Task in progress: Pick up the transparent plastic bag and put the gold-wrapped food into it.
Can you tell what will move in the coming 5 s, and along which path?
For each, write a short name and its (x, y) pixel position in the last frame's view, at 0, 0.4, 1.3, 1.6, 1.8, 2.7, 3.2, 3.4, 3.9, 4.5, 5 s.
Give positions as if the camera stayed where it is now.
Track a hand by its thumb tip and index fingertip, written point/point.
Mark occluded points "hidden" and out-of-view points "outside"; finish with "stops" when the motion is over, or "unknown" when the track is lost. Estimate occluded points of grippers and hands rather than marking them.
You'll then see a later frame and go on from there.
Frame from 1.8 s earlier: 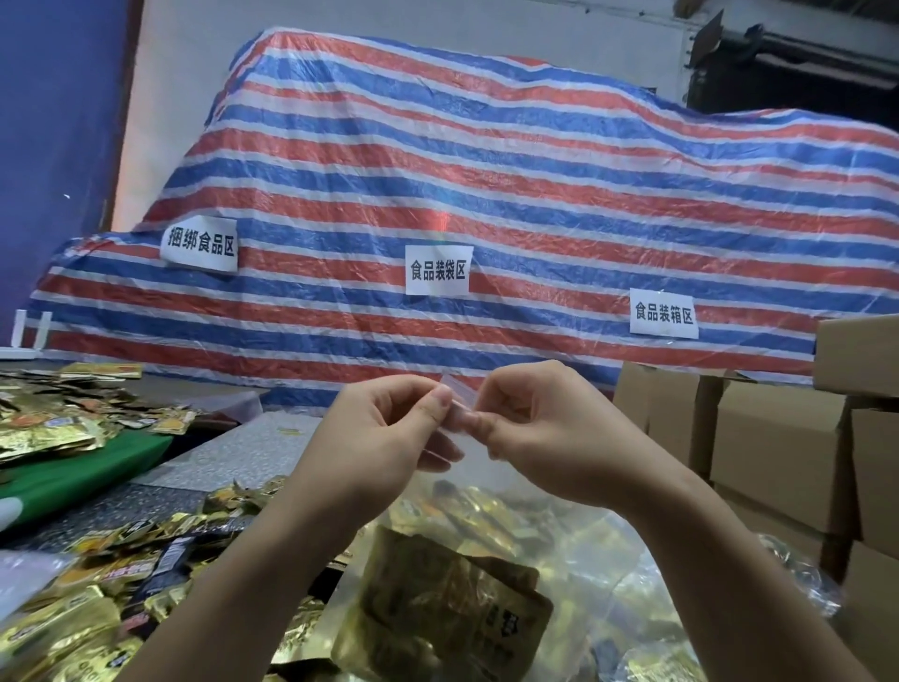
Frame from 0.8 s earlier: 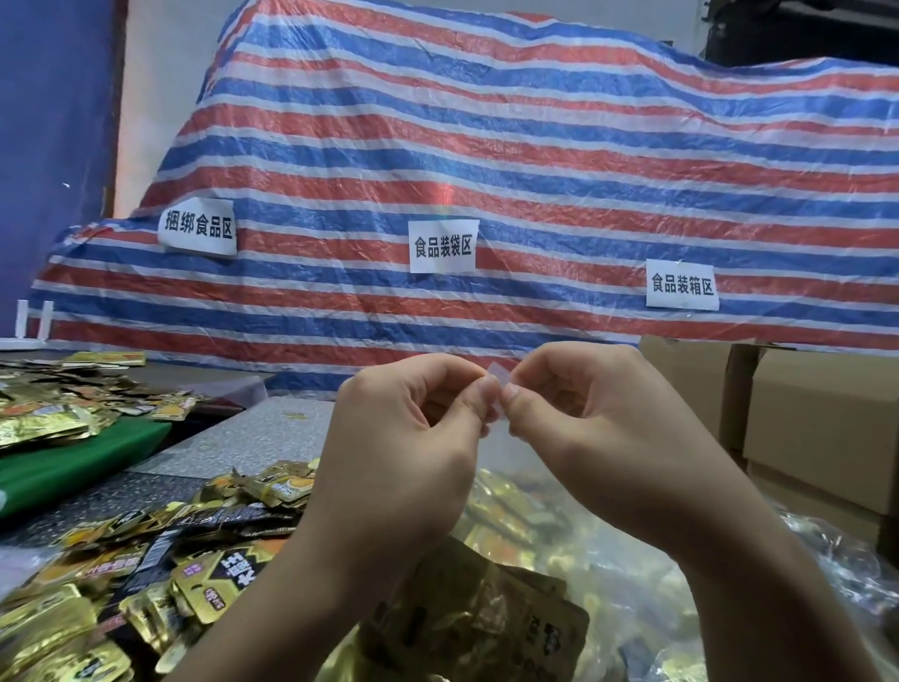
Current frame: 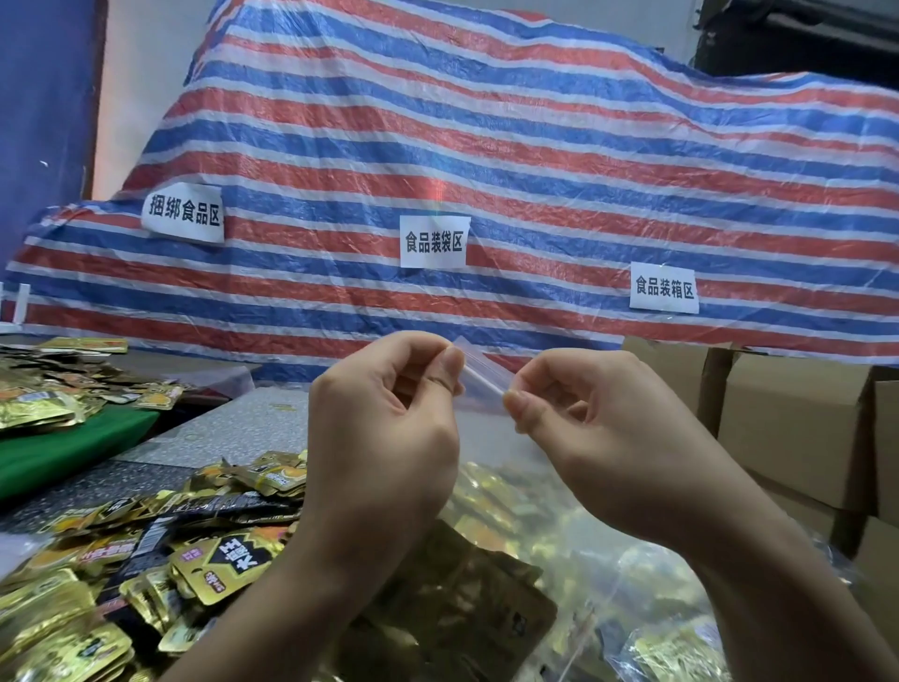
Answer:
clear zip bag of gold packets: (471, 541) (432, 524) (400, 517) (429, 517) (457, 534) (472, 526) (678, 443) (735, 517) (739, 521) (714, 541) (714, 541)
left hand: (453, 341)/(467, 366) (408, 316)/(425, 333) (372, 299)/(387, 315) (390, 316)/(409, 330) (405, 344)/(421, 333) (396, 354)/(400, 342) (410, 367)/(416, 356) (416, 371)/(425, 363) (426, 376)/(437, 371) (421, 373)/(436, 370) (443, 379)/(471, 422)
right hand: (498, 390)/(507, 421) (519, 414)/(528, 444) (542, 451)/(561, 481) (575, 425)/(577, 456) (575, 417)/(580, 448) (440, 571)/(440, 518) (689, 475)/(673, 456) (646, 547)/(664, 514) (638, 540)/(656, 512) (512, 476)/(500, 495) (473, 563)/(470, 560)

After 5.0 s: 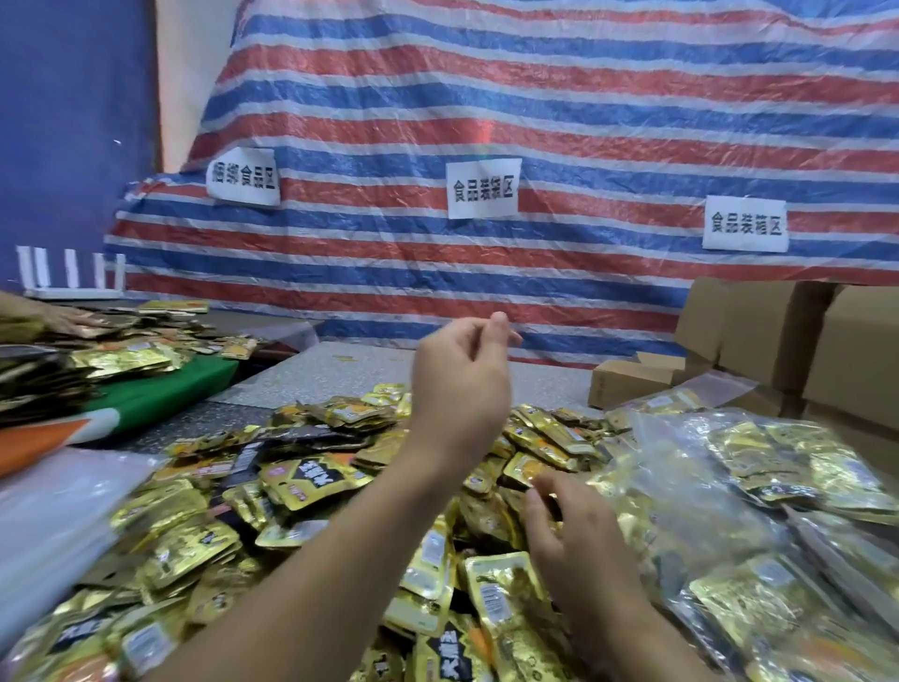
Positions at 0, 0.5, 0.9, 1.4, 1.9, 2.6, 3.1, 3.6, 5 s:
clear zip bag with red line: hidden hidden hidden (80, 531) (335, 449) (447, 478) (529, 489) (521, 475) (529, 481)
left hand: (491, 308)/(520, 351) (225, 407)/(199, 422) (156, 481)/(128, 485) (113, 415)/(117, 442) (435, 384)/(453, 389) (555, 573)/(550, 513) (498, 509)/(493, 532) (511, 550)/(494, 561) (500, 524)/(492, 549)
right hand: (524, 491)/(521, 488) (521, 500)/(518, 487) (520, 499)/(517, 491) (519, 498)/(518, 489) (524, 484)/(520, 514) (530, 490)/(546, 529) (484, 519)/(486, 558) (489, 519)/(494, 560) (494, 510)/(505, 555)

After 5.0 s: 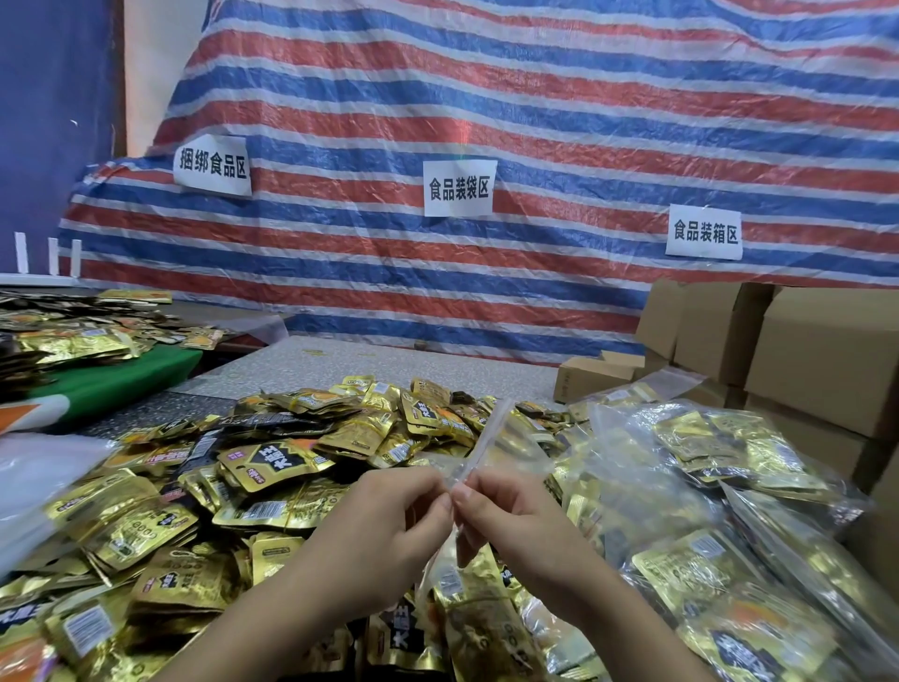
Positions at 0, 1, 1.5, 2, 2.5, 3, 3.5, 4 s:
clear zip bag with red line: (485, 457) (456, 442) (449, 459) (494, 444) (462, 425) (429, 496) (448, 508) (436, 523)
left hand: (455, 496)/(448, 522) (400, 434)/(394, 473) (372, 432)/(366, 463) (471, 510)/(451, 412) (360, 399)/(398, 406) (317, 368)/(353, 395) (331, 373)/(373, 406) (337, 378)/(372, 418)
right hand: (451, 486)/(459, 525) (489, 458)/(506, 485) (515, 457)/(538, 509) (541, 446)/(537, 466) (587, 399)/(574, 385) (504, 427)/(484, 451) (525, 454)/(516, 460) (514, 465)/(510, 448)

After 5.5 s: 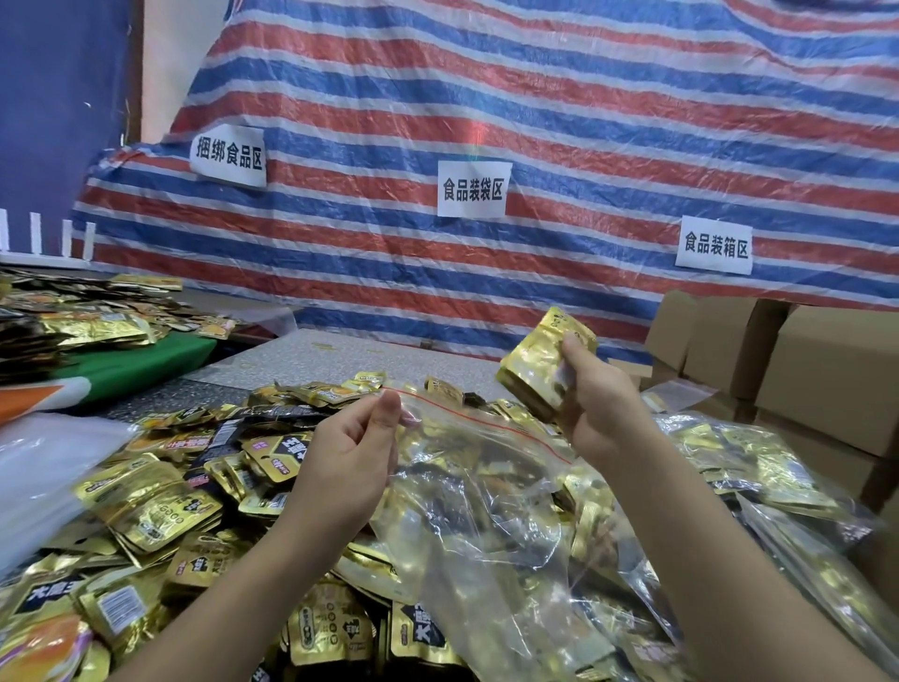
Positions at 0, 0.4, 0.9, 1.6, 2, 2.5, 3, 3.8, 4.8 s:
clear zip bag with red line: (478, 527) (481, 524) (469, 518) (467, 532) (482, 559) (459, 531) (483, 436) (437, 497) (424, 498)
gold packet bundle with barcode: (545, 363) (514, 361) (484, 401) (484, 462) (495, 536) (453, 564) (464, 571) (436, 590) (433, 577)
left hand: (390, 389)/(421, 426) (391, 388)/(423, 424) (380, 382)/(413, 418) (396, 394)/(426, 436) (440, 425)/(452, 470) (409, 378)/(431, 420) (430, 234)/(460, 282) (365, 345)/(403, 375) (370, 378)/(390, 403)
right hand: (557, 341)/(540, 356) (528, 344)/(501, 351) (495, 393)/(461, 372) (481, 442)/(461, 435) (477, 508)/(500, 515) (474, 481)/(492, 470) (546, 324)/(559, 328) (547, 314)/(532, 343) (451, 464)/(426, 418)

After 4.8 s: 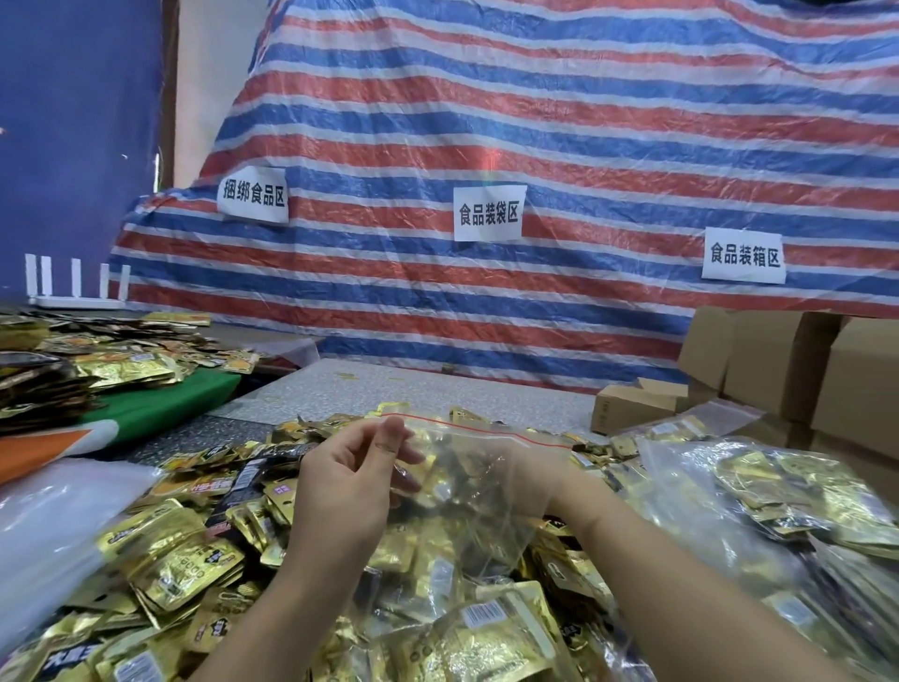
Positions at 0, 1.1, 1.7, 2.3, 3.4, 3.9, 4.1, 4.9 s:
clear zip bag with red line: (457, 551) (461, 564) (468, 566) (462, 566) (461, 577) (474, 588) (475, 571) (561, 525)
gold packet bundle with barcode: (471, 644) (462, 664) (474, 666) (465, 667) (462, 672) (467, 674) (470, 674) outside
gold packet bundle with orange picture: hidden (546, 341) (548, 352) (517, 441) (508, 490) (497, 549) (463, 576) (555, 563)
left hand: (394, 420)/(416, 445) (402, 421)/(430, 441) (417, 426)/(446, 440) (407, 420)/(440, 442) (410, 421)/(448, 444) (427, 427)/(460, 451) (411, 409)/(449, 436) (472, 307)/(494, 349)
right hand: (481, 502)/(453, 453) (560, 324)/(529, 324) (560, 348)/(527, 336) (523, 438)/(493, 417) (509, 475)/(499, 473) (474, 498)/(507, 497) (470, 450)/(514, 475) (572, 365)/(636, 383)

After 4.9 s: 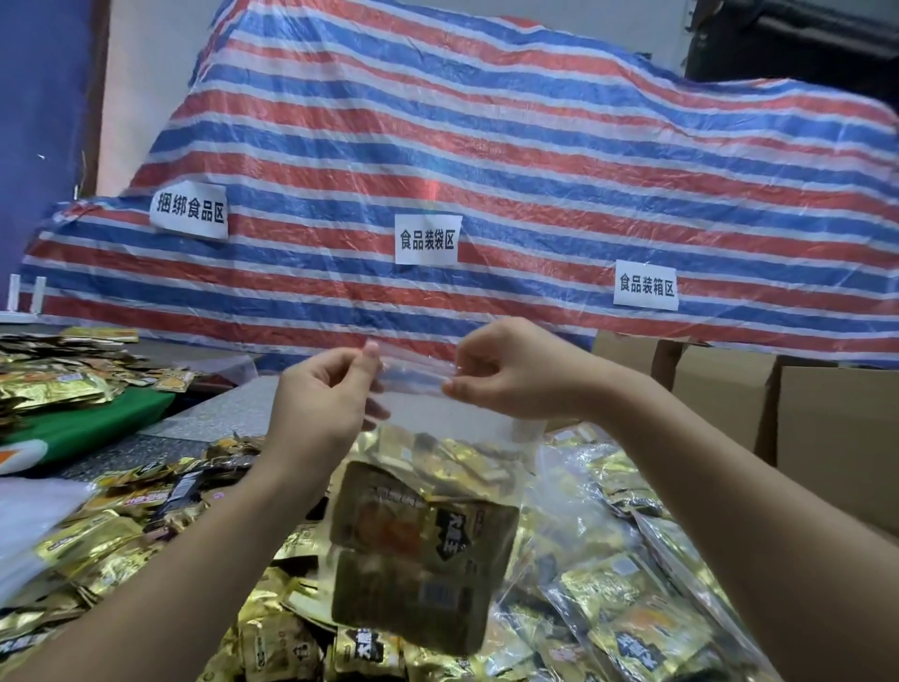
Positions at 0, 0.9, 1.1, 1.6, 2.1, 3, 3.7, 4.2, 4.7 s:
clear zip bag with red line: (428, 499) (454, 494) (453, 489) (455, 493) (456, 499) (450, 489) (424, 483) (409, 479) (409, 475)
gold packet bundle with barcode: (412, 602) (434, 569) (434, 564) (424, 567) (420, 575) (416, 566) (388, 558) (376, 556) (369, 553)
gold packet bundle with orange picture: (423, 525) (451, 523) (451, 519) (451, 521) (452, 532) (446, 522) (418, 511) (406, 505) (401, 501)
left hand: (372, 345)/(390, 376) (426, 373)/(430, 391) (418, 374)/(426, 387) (425, 378)/(434, 392) (430, 376)/(439, 388) (426, 365)/(439, 380) (393, 350)/(404, 365) (380, 341)/(391, 358) (380, 338)/(391, 355)
right hand: (442, 387)/(479, 399) (427, 380)/(437, 392) (426, 377)/(432, 387) (430, 380)/(433, 392) (430, 379)/(434, 392) (420, 369)/(434, 390) (463, 395)/(474, 412) (502, 413)/(513, 431) (515, 422)/(524, 439)

